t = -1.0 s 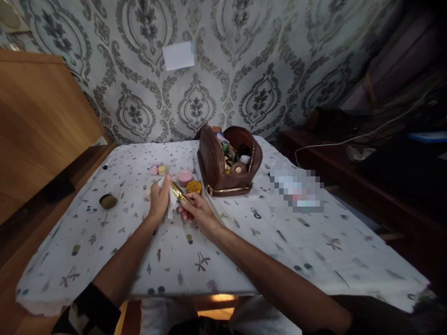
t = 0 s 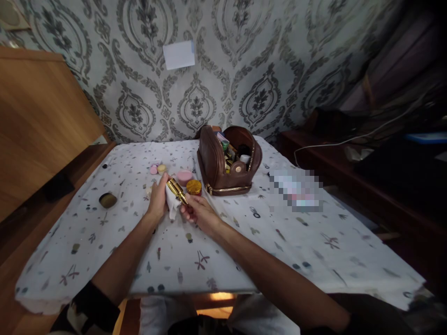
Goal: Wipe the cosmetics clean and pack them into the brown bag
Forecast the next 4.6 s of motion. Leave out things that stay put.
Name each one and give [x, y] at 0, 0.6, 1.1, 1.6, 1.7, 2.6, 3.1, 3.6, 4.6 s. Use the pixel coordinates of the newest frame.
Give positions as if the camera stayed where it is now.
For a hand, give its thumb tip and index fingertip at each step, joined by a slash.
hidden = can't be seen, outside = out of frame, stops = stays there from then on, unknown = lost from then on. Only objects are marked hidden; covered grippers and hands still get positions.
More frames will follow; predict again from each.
white wipe: [171, 202] [165, 203] [182, 204] [184, 197] [184, 198] [171, 198] [170, 199] [183, 203] [182, 207]
gold cosmetic tube: [177, 192] [174, 196] [181, 187] [182, 180] [183, 181] [181, 191] [178, 191] [183, 181] [191, 193]
left hand: [166, 172]/[173, 182] [164, 170]/[170, 186] [178, 179]/[188, 183] [192, 188]/[188, 188] [192, 189]/[188, 189] [170, 174]/[172, 179] [163, 167]/[176, 179] [190, 186]/[191, 186] [188, 183]/[186, 192]
right hand: [184, 193]/[184, 204] [180, 199]/[182, 203] [182, 196]/[183, 200] [189, 189]/[194, 205] [192, 187]/[194, 197] [186, 194]/[184, 187] [185, 193]/[185, 193] [186, 193]/[186, 195] [194, 187]/[193, 186]

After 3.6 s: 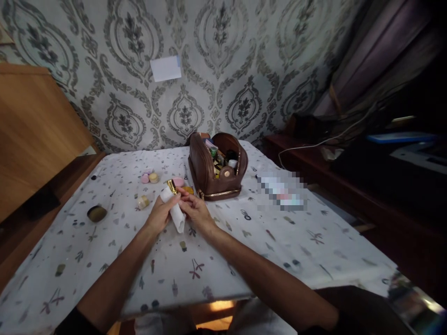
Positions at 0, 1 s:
gold cosmetic tube: [173, 189] [182, 200]
right hand: [176, 200]/[178, 202] [184, 194]/[184, 193]

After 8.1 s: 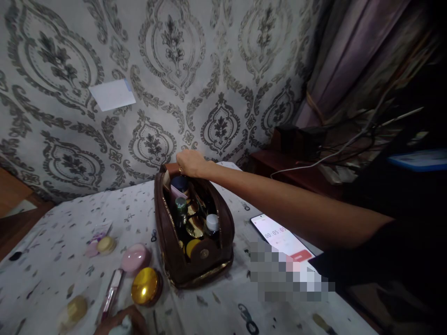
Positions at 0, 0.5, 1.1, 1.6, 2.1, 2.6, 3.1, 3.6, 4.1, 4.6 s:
white wipe: hidden hidden outside outside [17, 328] [89, 269] [111, 285] [93, 310] outside outside
pink lip gloss tube: [111, 294] [111, 294] [111, 294] [111, 294] [111, 294] [111, 294] [107, 315] outside outside outside
right hand: [183, 169]/[179, 165] [176, 170]/[174, 170] [189, 162]/[187, 164] [136, 288]/[168, 306] outside outside outside outside outside outside

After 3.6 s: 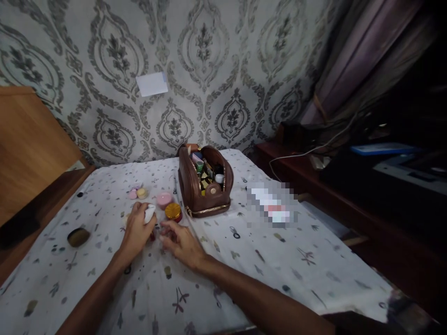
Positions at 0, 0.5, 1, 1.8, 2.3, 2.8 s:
white wipe: [149, 215] [148, 217] [158, 223] [149, 214] [177, 215] [170, 220]
pink lip gloss tube: [153, 233] [157, 239] [166, 239] [155, 231] hidden hidden
left hand: [152, 213]/[154, 210] [161, 208]/[156, 227] [169, 217]/[172, 214] [151, 211]/[150, 216] [176, 219]/[181, 204] [174, 217]/[174, 212]
right hand: [160, 239]/[157, 228] [151, 251]/[155, 242] [165, 231]/[163, 232] [156, 238]/[155, 233] [173, 221]/[177, 232] [178, 229]/[173, 210]

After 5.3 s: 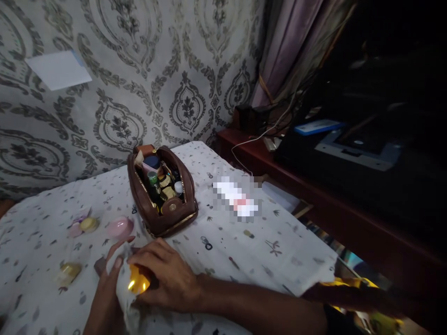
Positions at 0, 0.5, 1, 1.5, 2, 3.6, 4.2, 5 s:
white wipe: [124, 284] [133, 273] [120, 268] [129, 282] [127, 263] hidden [130, 283] [130, 273]
amber jar with gold lid: [139, 279] [148, 267] [135, 267] [147, 264] [145, 257] [135, 275] [146, 263] [139, 268]
left hand: [128, 255]/[128, 247] [129, 256]/[133, 244] [117, 253]/[121, 236] [129, 268]/[132, 241] [130, 272]/[126, 235] unknown
right hand: [128, 303]/[124, 264] [143, 282]/[129, 247] [131, 286]/[135, 252] [140, 275]/[134, 250] [141, 272]/[135, 238] [137, 289]/[126, 256] [136, 287]/[133, 250] [127, 292]/[130, 265]

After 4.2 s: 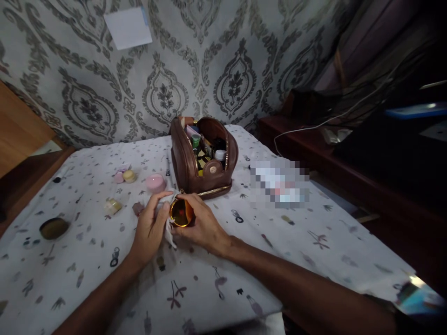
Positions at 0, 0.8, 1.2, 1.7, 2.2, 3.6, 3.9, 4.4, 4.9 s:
white wipe: [168, 221] [169, 214] [167, 206] [164, 213] [166, 212] [170, 207] [169, 206] [170, 209] [170, 234]
amber jar with gold lid: [182, 212] [180, 210] [184, 204] [175, 231] [172, 234] [175, 217] [177, 218] [173, 228] [189, 201]
left hand: [167, 200]/[172, 195] [164, 203]/[168, 195] [164, 205]/[162, 195] [161, 199]/[163, 196] [157, 201]/[160, 199] [162, 207]/[166, 197] [167, 210]/[167, 195] [158, 203]/[164, 204] [170, 206]/[176, 211]
right hand: [170, 230]/[171, 199] [170, 224]/[170, 207] [184, 205]/[176, 199] [174, 228]/[171, 216] [173, 226]/[164, 223] [175, 215]/[165, 219] [176, 208]/[168, 215] [159, 251]/[158, 225] [174, 216]/[184, 185]

